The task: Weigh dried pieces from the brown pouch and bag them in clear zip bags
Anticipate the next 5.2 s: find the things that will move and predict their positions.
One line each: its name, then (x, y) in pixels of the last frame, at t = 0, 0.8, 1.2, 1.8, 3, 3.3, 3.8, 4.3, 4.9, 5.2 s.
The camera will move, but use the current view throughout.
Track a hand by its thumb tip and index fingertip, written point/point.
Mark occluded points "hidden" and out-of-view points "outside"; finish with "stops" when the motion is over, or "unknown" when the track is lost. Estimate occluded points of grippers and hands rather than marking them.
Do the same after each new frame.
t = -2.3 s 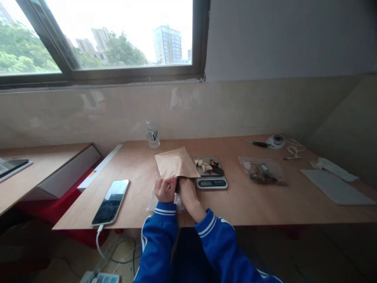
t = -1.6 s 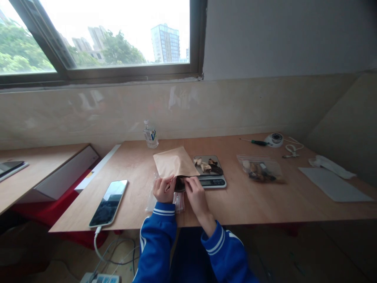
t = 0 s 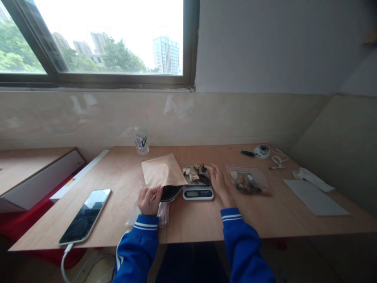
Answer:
brown paper pouch: (163, 175) (162, 173) (157, 170) (156, 168) stops
left hand: (160, 188)/(159, 187) (158, 185)/(157, 185) (147, 182)/(145, 183) (151, 186)/(154, 179) (187, 177)/(190, 170) (186, 177)/(186, 173) (189, 180)/(190, 174) (182, 183)/(185, 178) (167, 206)/(164, 209) (166, 205)/(164, 210)
right hand: (212, 169)/(206, 167) (210, 170)/(204, 166) (204, 168)/(198, 165) (205, 171)/(198, 168) (210, 169)/(201, 173) (211, 170)/(203, 172) (211, 170)/(204, 174) (211, 170)/(204, 175) (213, 170)/(206, 175) (217, 171)/(209, 177)

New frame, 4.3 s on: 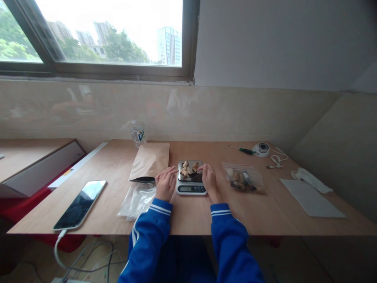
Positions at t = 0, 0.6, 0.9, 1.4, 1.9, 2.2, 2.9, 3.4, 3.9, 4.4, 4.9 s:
clear zip bag: (138, 200) (139, 198) (138, 200) (167, 188) (182, 189) (184, 201) (193, 205) (177, 203) (178, 202) (173, 203) (170, 204)
dark dried slices: (196, 178) (196, 178) (196, 178) (196, 178) (196, 178) (196, 178) (196, 178) (196, 179) (195, 180) (176, 196) (170, 209)
left hand: (174, 177)/(178, 174) (159, 199)/(156, 202) (157, 199)/(154, 204) (187, 207)/(187, 206) (188, 203)/(190, 208) (185, 203)/(188, 211) (181, 206)/(180, 220) (170, 199)/(171, 216) (172, 197)/(176, 210) (169, 197)/(173, 208) (164, 196)/(168, 210)
right hand: (205, 166)/(199, 171) (207, 166)/(200, 171) (210, 167)/(203, 173) (183, 197)/(180, 198) (187, 203)/(187, 204) (187, 205)/(184, 206) (208, 200)/(208, 201) (205, 185)/(203, 176) (201, 175)/(200, 175) (190, 174)/(185, 177) (182, 178)/(181, 173)

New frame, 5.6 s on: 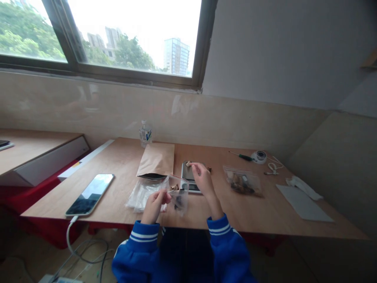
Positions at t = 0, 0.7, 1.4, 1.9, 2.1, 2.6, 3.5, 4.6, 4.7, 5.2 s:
clear zip bag: (176, 197) (176, 197) (175, 199) (177, 198) (176, 199) (176, 200) (189, 199) (188, 206) (189, 206) (192, 209)
dark dried slices: (178, 206) (178, 206) (177, 209) (177, 208) (177, 209) (175, 211) (197, 209) (196, 218) (196, 218) (204, 220)
bunch of tan dried pieces: (175, 189) (174, 190) (174, 195) (175, 194) (174, 195) (175, 196) (185, 202) (184, 213) (184, 214) (193, 215)
pale dark-edged dried piece: (189, 164) (199, 165) (173, 188) (174, 188) (174, 189) (174, 189) hidden hidden hidden hidden
left hand: (169, 188)/(170, 200) (166, 189)/(168, 201) (166, 189)/(167, 203) (167, 190)/(168, 203) (167, 190)/(167, 203) (168, 191)/(168, 205) (170, 189)/(168, 181) (168, 191)/(170, 193) (169, 191)/(172, 193) (177, 193)/(175, 198)
right hand: (192, 167)/(188, 166) (204, 163)/(204, 163) (198, 171)/(195, 168) (197, 163)/(196, 160) (195, 170)/(194, 165) (208, 169)/(201, 179) (207, 193)/(201, 196) (212, 196)/(207, 194) (210, 196)/(205, 194) (214, 197)/(210, 196)

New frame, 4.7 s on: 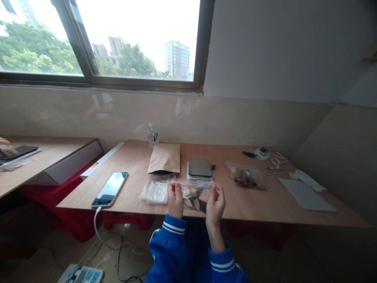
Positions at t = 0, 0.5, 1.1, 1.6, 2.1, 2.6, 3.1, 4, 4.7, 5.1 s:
clear zip bag: (195, 196) (198, 198) (203, 195) (201, 196) (197, 196) (196, 194) (197, 193) (196, 194) (198, 195) (201, 200)
dark dried slices: (202, 205) (209, 206) (209, 204) (209, 205) (201, 199) (201, 198) (202, 197) (201, 198) (203, 200) (206, 205)
bunch of tan dried pieces: (191, 202) (199, 202) (198, 200) (198, 199) (188, 195) (188, 194) (189, 194) (189, 195) (190, 196) (194, 202)
left hand: (177, 183)/(180, 185) (185, 184)/(183, 189) (168, 179)/(169, 183) (186, 183)/(186, 180) (182, 183)/(181, 184) (181, 183)/(180, 184) (183, 185)/(182, 184) (183, 185)/(181, 184) (186, 186)/(186, 186) (193, 192)/(191, 190)

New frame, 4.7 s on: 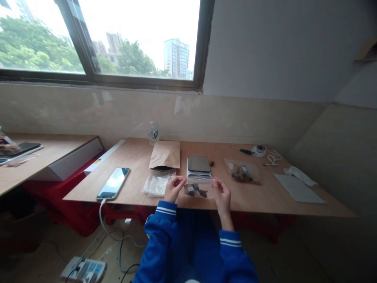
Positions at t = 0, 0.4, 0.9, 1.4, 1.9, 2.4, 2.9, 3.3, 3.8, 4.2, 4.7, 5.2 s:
left hand: (187, 180)/(186, 180) (193, 186)/(191, 184) (190, 187)/(189, 187) (188, 181)/(186, 183) (191, 181)/(190, 181) (189, 180)/(189, 180) (192, 184)/(192, 184) stops
right hand: (214, 181)/(212, 182) (212, 185)/(211, 182) (212, 187)/(211, 187) (211, 182)/(210, 184) (206, 182)/(205, 181) (205, 181)/(204, 181) (201, 183)/(199, 182) (201, 183)/(200, 184) (196, 182)/(196, 183) (198, 182)/(195, 182) (197, 182)/(195, 184) (194, 183)/(193, 184)

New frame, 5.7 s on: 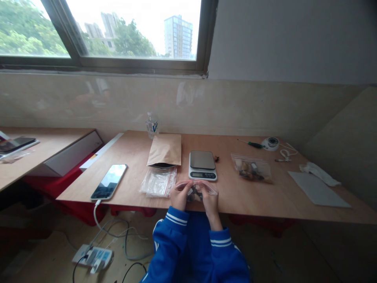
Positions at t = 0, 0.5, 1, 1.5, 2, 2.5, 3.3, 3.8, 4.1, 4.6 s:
clear zip bag: (194, 192) (195, 193) (195, 195) (196, 195) (265, 172) (268, 171) (262, 172) stops
small brown dried piece: (217, 159) (217, 159) (217, 159) (217, 159) (217, 159) (217, 159) (208, 155) (205, 157) stops
bunch of tan dried pieces: hidden (191, 200) (193, 202) (193, 202) (258, 177) stops
left hand: (193, 182)/(192, 183) (177, 177)/(185, 185) (179, 176)/(185, 187) (179, 177)/(181, 190) (192, 181)/(196, 189) (190, 182)/(195, 188) (194, 184)/(196, 194) (152, 165)/(155, 154) (154, 152)/(156, 149) (160, 154)/(161, 151)
right hand: (200, 181)/(195, 182) (213, 180)/(204, 180) (217, 180)/(208, 185) (215, 180)/(207, 186) (284, 161)/(288, 167) (242, 164)/(250, 160) (209, 158)/(206, 157) (187, 174)/(178, 172) (160, 187)/(158, 182) (171, 165)/(167, 160)

